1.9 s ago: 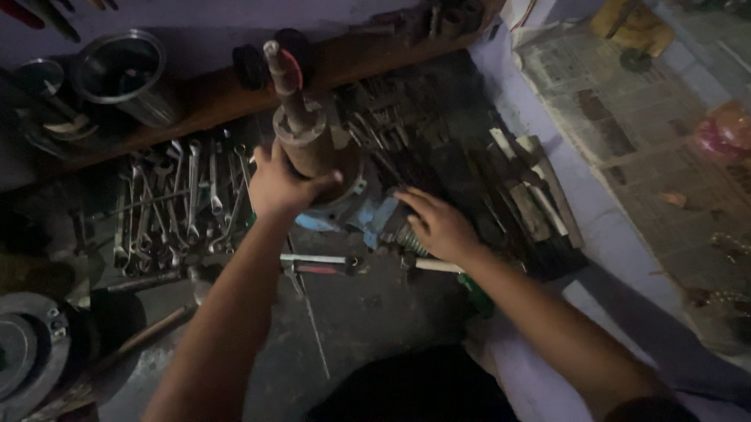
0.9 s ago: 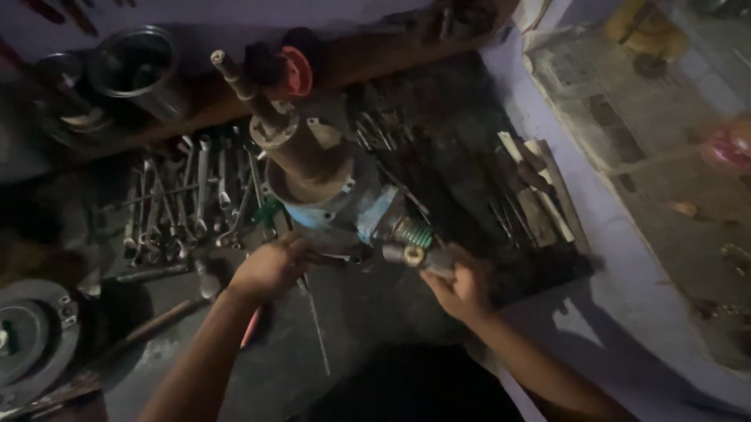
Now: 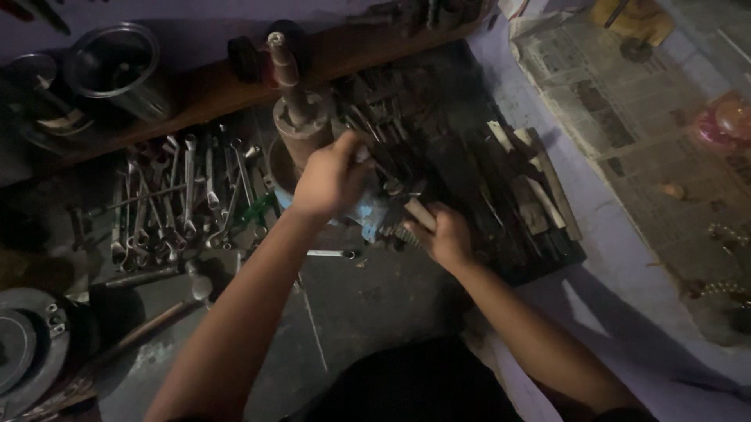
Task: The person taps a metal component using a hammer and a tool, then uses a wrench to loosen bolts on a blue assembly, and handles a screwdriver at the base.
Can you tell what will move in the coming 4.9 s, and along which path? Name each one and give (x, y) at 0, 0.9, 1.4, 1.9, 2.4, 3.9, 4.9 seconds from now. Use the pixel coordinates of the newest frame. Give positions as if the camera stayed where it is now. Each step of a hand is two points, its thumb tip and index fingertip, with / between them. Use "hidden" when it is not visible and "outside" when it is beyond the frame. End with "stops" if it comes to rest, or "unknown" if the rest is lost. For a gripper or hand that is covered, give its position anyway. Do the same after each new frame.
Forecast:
reddish metal punch: (360, 158) (377, 154) (375, 165) (362, 155) (384, 140) (365, 154) (374, 160)
left hand: (370, 163)/(365, 143) (377, 149)/(383, 148) (371, 171)/(381, 155) (380, 161)/(369, 150) (383, 150)/(382, 125) (376, 161)/(365, 147) (368, 167)/(371, 143)
right hand: (403, 225)/(421, 216) (404, 222)/(417, 213) (403, 222)/(422, 217) (403, 222)/(426, 217) (406, 222)/(418, 219) (399, 224)/(421, 216) (419, 213)/(423, 215)

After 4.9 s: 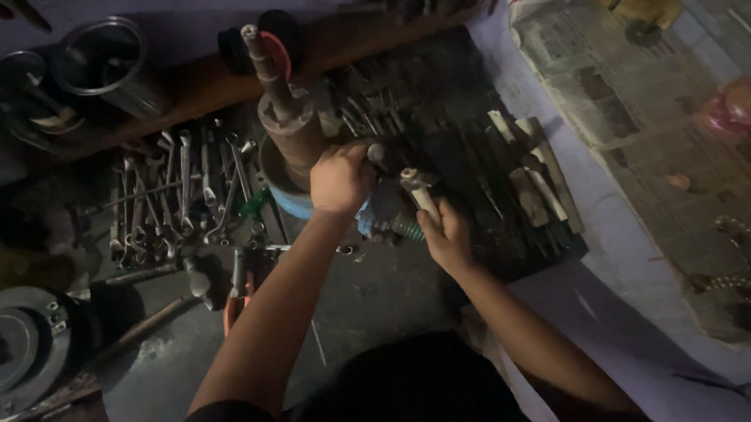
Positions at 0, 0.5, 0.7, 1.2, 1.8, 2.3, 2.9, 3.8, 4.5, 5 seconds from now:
blue metal assembly with upright shaft: (303, 164) (308, 162) (307, 167) (309, 164) (299, 165) (297, 164) (297, 164) (297, 164) (319, 157) (318, 153)
small hammer with pale handle: (427, 205) (425, 202) (424, 203) (424, 206) (445, 189) (405, 173) (455, 165) (457, 218) (444, 217) (444, 217)
reddish metal punch: (371, 159) (350, 147) (354, 150) (367, 153) (368, 152) (366, 152) (365, 147) (430, 128) (435, 113) (416, 121)
left hand: (365, 166)/(368, 142) (365, 153)/(352, 144) (365, 155)/(353, 144) (365, 156)/(360, 140) (361, 161)/(360, 139) (361, 160)/(362, 136) (364, 154)/(361, 136) (351, 174)/(348, 157) (290, 81)/(278, 80) (286, 76)/(273, 76)
right hand: (419, 212)/(423, 213) (418, 211)/(427, 218) (414, 211)/(425, 215) (414, 212)/(425, 215) (445, 203)/(444, 200) (409, 184)/(402, 187) (467, 178)/(452, 194) (460, 227)/(463, 234) (428, 140)/(433, 104) (424, 136)/(428, 133)

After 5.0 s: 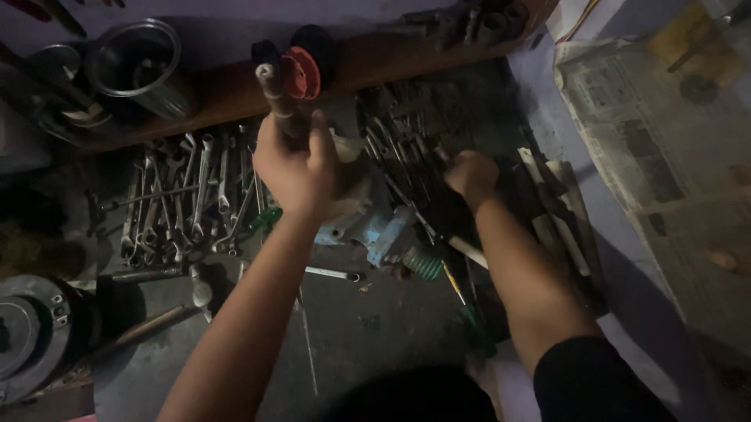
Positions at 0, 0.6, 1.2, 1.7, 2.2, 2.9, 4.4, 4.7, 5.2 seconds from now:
blue metal assembly with upright shaft: (340, 192) (348, 200) (348, 208) (349, 209) (346, 205) (314, 192) stops
small hammer with pale handle: (466, 250) (466, 250) (466, 250) (466, 250) (466, 250) (466, 250) (459, 268) (471, 243) (414, 237)
reddish metal punch: (447, 159) (403, 211) (404, 226) (404, 225) (405, 228) hidden (374, 222) (374, 220) (363, 216)
left hand: (318, 116)/(303, 113) (331, 124)/(316, 120) (337, 129)/(316, 127) (353, 141)/(324, 128) (348, 145)/(321, 128) (395, 238)/(408, 202) (377, 206)/(379, 181) stops
right hand: (452, 169)/(456, 165) (389, 202)/(398, 192) (387, 207)/(393, 198) (388, 211)/(394, 202) (386, 209)/(390, 200) (385, 208)/(389, 196) (456, 280)/(461, 275) (476, 259)/(464, 269) (417, 249)/(420, 253)

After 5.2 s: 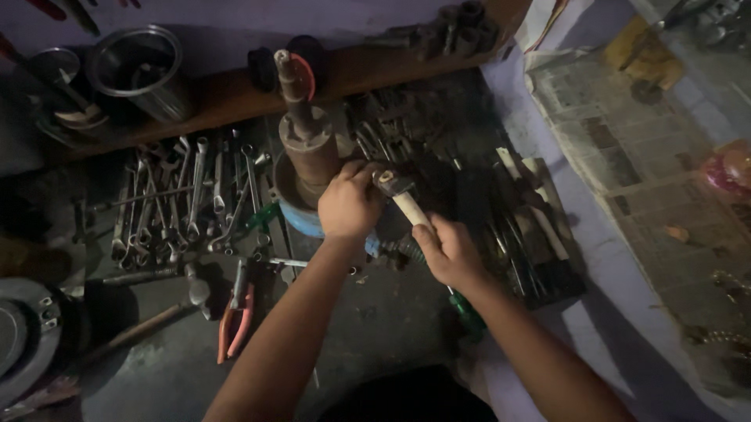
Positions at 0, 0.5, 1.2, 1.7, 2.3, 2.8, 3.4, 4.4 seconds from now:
small hammer with pale handle: (413, 212) (439, 216) (422, 221) (421, 222) (422, 218) (421, 217) (421, 217) (427, 217)
reddish metal punch: (374, 182) (361, 169) (380, 169) (379, 176) (381, 178) (377, 175) (381, 180) (393, 153)
left hand: (375, 187)/(379, 167) (376, 174)/(367, 166) (381, 176)/(383, 157) (381, 182)/(382, 161) (379, 183)/(379, 159) (379, 179)/(377, 160) (380, 183)/(380, 161) (392, 163)/(396, 139)
right hand: (415, 227)/(417, 232) (418, 238)/(423, 234) (395, 242)/(409, 236) (395, 241)/(409, 240) (401, 236)/(408, 233) (401, 236)/(408, 238) (402, 236)/(409, 235) (407, 232)/(411, 238)

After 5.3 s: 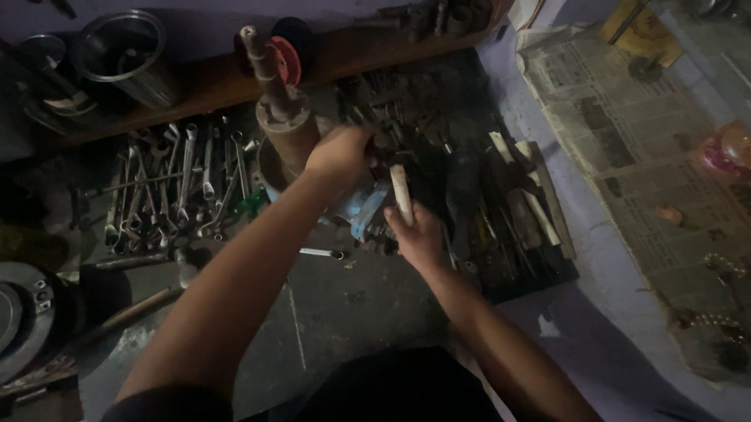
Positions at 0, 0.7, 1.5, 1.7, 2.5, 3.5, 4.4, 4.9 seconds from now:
small hammer with pale handle: (402, 195) (396, 195) (402, 192) (402, 192) (412, 196) (417, 186) (379, 175) (364, 154)
reddish metal punch: (374, 152) (365, 171) (354, 160) (357, 149) (357, 155) (358, 159) (354, 154) (351, 152)
left hand: (366, 161)/(368, 135) (359, 178)/(353, 163) (363, 165)/(354, 149) (368, 160)/(352, 141) (355, 159)/(355, 143) (356, 165)/(354, 143) (360, 165)/(354, 140) (355, 161)/(351, 137)
right hand: (387, 208)/(392, 217) (384, 215)/(389, 221) (384, 210)/(394, 223) (384, 211)/(394, 220) (385, 211)/(393, 220) (402, 202)/(398, 213) (406, 209)/(406, 225) (406, 199)/(411, 204)

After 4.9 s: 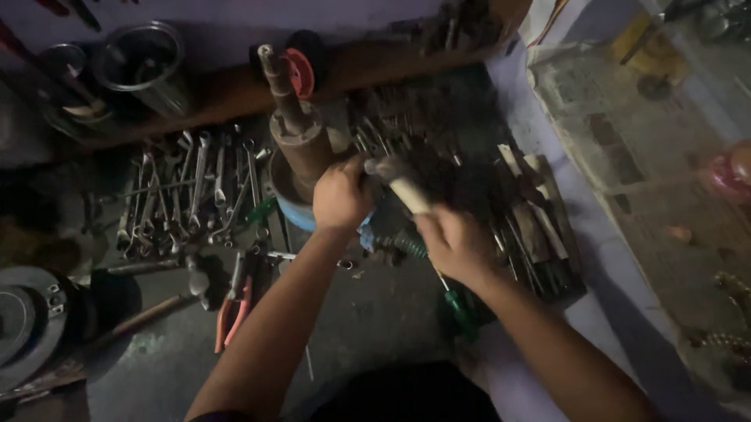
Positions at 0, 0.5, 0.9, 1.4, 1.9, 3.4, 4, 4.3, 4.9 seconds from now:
blue metal assembly with upright shaft: (309, 176) (309, 176) (315, 181) (315, 182) (319, 185) stops
small hammer with pale handle: (412, 197) (457, 202) (468, 204) (469, 207) (461, 226) (456, 245) stops
reddish metal punch: (367, 171) (370, 168) (388, 139) (393, 174) (346, 252) (319, 244) stops
long silver ring wrench: hidden hidden hidden hidden hidden (433, 209) (445, 155) (448, 147) (418, 155)
left hand: (370, 179)/(367, 156) (381, 172)/(370, 153) (395, 154)/(390, 130) (394, 185)/(392, 167) (332, 261)/(331, 257) (312, 117)/(308, 111) stops
right hand: (421, 219)/(424, 223) (448, 227)/(439, 239) (429, 222)/(420, 240) (432, 217)/(421, 234) (450, 256)/(453, 217) (426, 221)/(427, 220) (495, 183)/(491, 187) (504, 170)/(499, 174) (429, 186)/(424, 164)

